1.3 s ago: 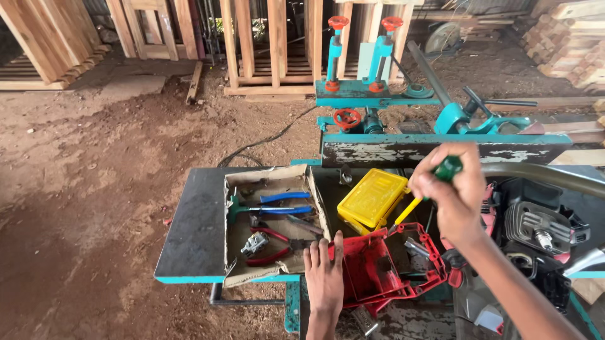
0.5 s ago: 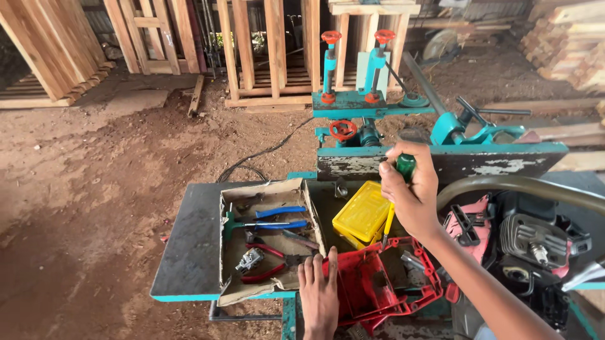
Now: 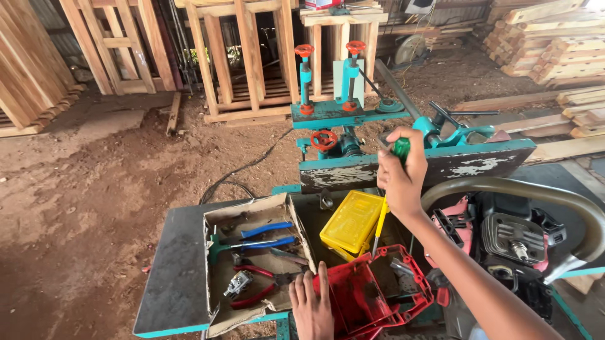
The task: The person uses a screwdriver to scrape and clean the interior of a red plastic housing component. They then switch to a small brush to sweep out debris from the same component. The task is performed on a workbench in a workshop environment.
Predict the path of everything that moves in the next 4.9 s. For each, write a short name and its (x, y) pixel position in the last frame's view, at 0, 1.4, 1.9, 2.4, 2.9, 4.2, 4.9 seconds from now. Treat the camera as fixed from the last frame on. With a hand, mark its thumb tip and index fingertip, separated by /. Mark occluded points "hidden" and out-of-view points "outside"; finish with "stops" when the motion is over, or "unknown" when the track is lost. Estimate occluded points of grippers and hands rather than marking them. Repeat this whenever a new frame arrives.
green-handled screwdriver with yellow shaft: (387, 198) (403, 235) (390, 225) (381, 202) (384, 215) (415, 201) (457, 199)
right hand: (382, 154)/(393, 142) (401, 213)/(414, 213) (389, 199)/(397, 196) (375, 158)/(379, 160) (378, 187)/(387, 180) (412, 148)/(427, 169) (493, 143)/(490, 160)

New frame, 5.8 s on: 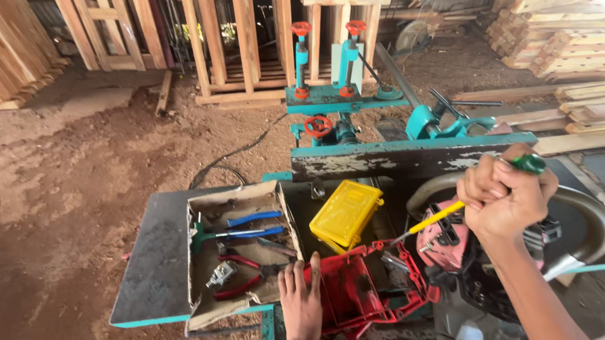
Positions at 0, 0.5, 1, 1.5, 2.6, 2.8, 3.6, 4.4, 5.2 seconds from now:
green-handled screwdriver with yellow shaft: (458, 206) (439, 213) (468, 208) (458, 216) (438, 203) (436, 202) (435, 205) (410, 221) (369, 244)
right hand: (507, 166)/(508, 182) (477, 176)/(480, 183) (511, 175)/(514, 185) (497, 185)/(499, 194) (458, 163)/(457, 164) (451, 162)/(454, 170) (460, 166)/(466, 177) (424, 174)/(427, 185) (361, 201)/(369, 211)

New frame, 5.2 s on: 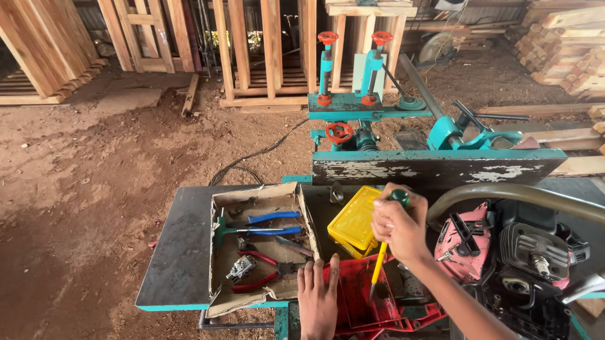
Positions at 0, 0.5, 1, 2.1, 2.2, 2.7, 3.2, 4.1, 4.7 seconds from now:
green-handled screwdriver with yellow shaft: (384, 246) (388, 236) (376, 234) (376, 235) (374, 232) (373, 230) (370, 225) (378, 239) (399, 251)
red plastic housing: (381, 297) (382, 293) (381, 292) (380, 292) (380, 292) (379, 291) (380, 291) (374, 296) (361, 296)
left hand: (327, 284)/(333, 255) (327, 283)/(331, 254) (327, 282)/(332, 253) (323, 284)/(330, 254) (325, 284)/(330, 254) (323, 283)/(330, 254) (326, 283)/(330, 254) (311, 279)/(296, 248) (302, 277)/(299, 271)
right hand: (378, 203)/(386, 213) (373, 186)/(396, 203) (357, 185)/(378, 198) (367, 189)/(388, 196) (367, 187)/(387, 195) (360, 184)/(382, 189) (364, 180)/(384, 189) (379, 200)/(379, 204) (411, 212)/(421, 219)

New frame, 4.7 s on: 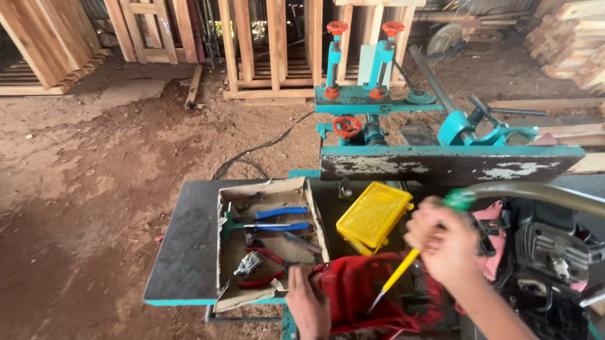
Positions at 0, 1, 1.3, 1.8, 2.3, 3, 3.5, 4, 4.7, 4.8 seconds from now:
green-handled screwdriver with yellow shaft: (417, 251) (538, 240) (541, 238) (493, 178) (417, 234) (411, 243) (422, 234) (427, 236) (429, 223) (422, 227)
red plastic housing: (376, 295) (378, 234) (379, 237) (380, 283) (371, 295) (371, 299) (367, 309) (368, 305) (362, 303) (362, 303)
left hand: (314, 274)/(311, 268) (401, 285)/(376, 206) (388, 274)/(360, 195) (363, 277)/(363, 260) (341, 295)/(341, 266) (318, 280)/(295, 249) (377, 309)/(373, 265) (352, 289)/(336, 250) (327, 261)/(326, 270) (325, 261)/(325, 269)
right hand: (430, 212)/(440, 219) outside outside (531, 117)/(546, 138) (403, 198)/(416, 210) (396, 229)/(396, 239) (414, 250)/(409, 242) (411, 253)/(421, 254) (411, 254)/(421, 243) (406, 255)/(413, 246)

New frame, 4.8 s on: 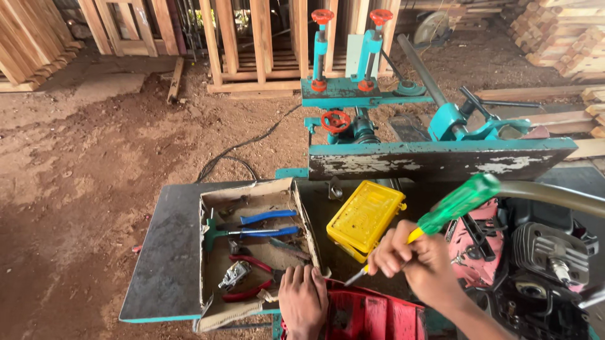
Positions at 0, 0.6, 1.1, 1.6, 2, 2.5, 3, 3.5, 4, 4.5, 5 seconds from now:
green-handled screwdriver with yellow shaft: (416, 234) (369, 243) (311, 233) (374, 206) (322, 240) (310, 257) (319, 244) (326, 244) (342, 239) (345, 254) (339, 255)
red plastic housing: (354, 314) (351, 321) (348, 320) (349, 319) (347, 321) (351, 321) (348, 324) stops
left hand: (315, 269)/(314, 277) (318, 272)/(316, 284) (319, 276)/(315, 283) (315, 273)/(312, 281) (317, 276)/(312, 279) (322, 280)/(315, 278) (318, 273)/(315, 281) (318, 275)/(314, 280) (316, 274)/(313, 282) stops
right hand: (400, 264)/(407, 256) (365, 263)/(367, 263) (319, 258)/(320, 253) (362, 211)/(373, 216) (329, 265)/(328, 260) (326, 278)/(320, 274) (328, 270)/(328, 261) (331, 272)/(334, 263) (340, 276)/(344, 266) (346, 283)/(347, 275) (339, 285)/(340, 279)

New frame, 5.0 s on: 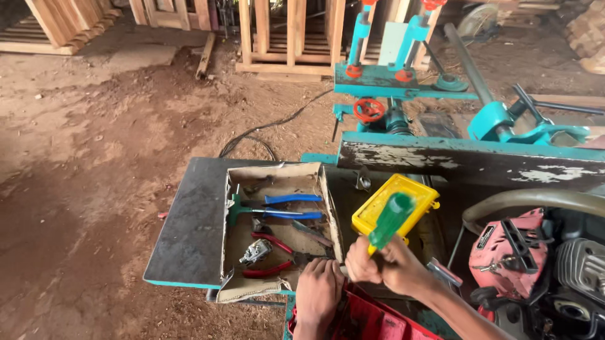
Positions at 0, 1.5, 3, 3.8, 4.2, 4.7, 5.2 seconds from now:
green-handled screwdriver with yellow shaft: (372, 248) (385, 248) (383, 247) (374, 244) (368, 250) (374, 250) (352, 256)
red plastic housing: (369, 320) outside (374, 333) (369, 320) (367, 315) (362, 311) hidden
left hand: (336, 266)/(334, 270) (344, 267)/(339, 271) (347, 272)/(342, 277) (346, 280)/(342, 273) (344, 280)/(340, 269) stops
right hand: (368, 278)/(372, 273) (374, 276)/(391, 273) (371, 276)/(386, 277) (370, 276)/(379, 274) (367, 279)/(373, 278) (371, 278)/(380, 277) (365, 279)/(362, 280)

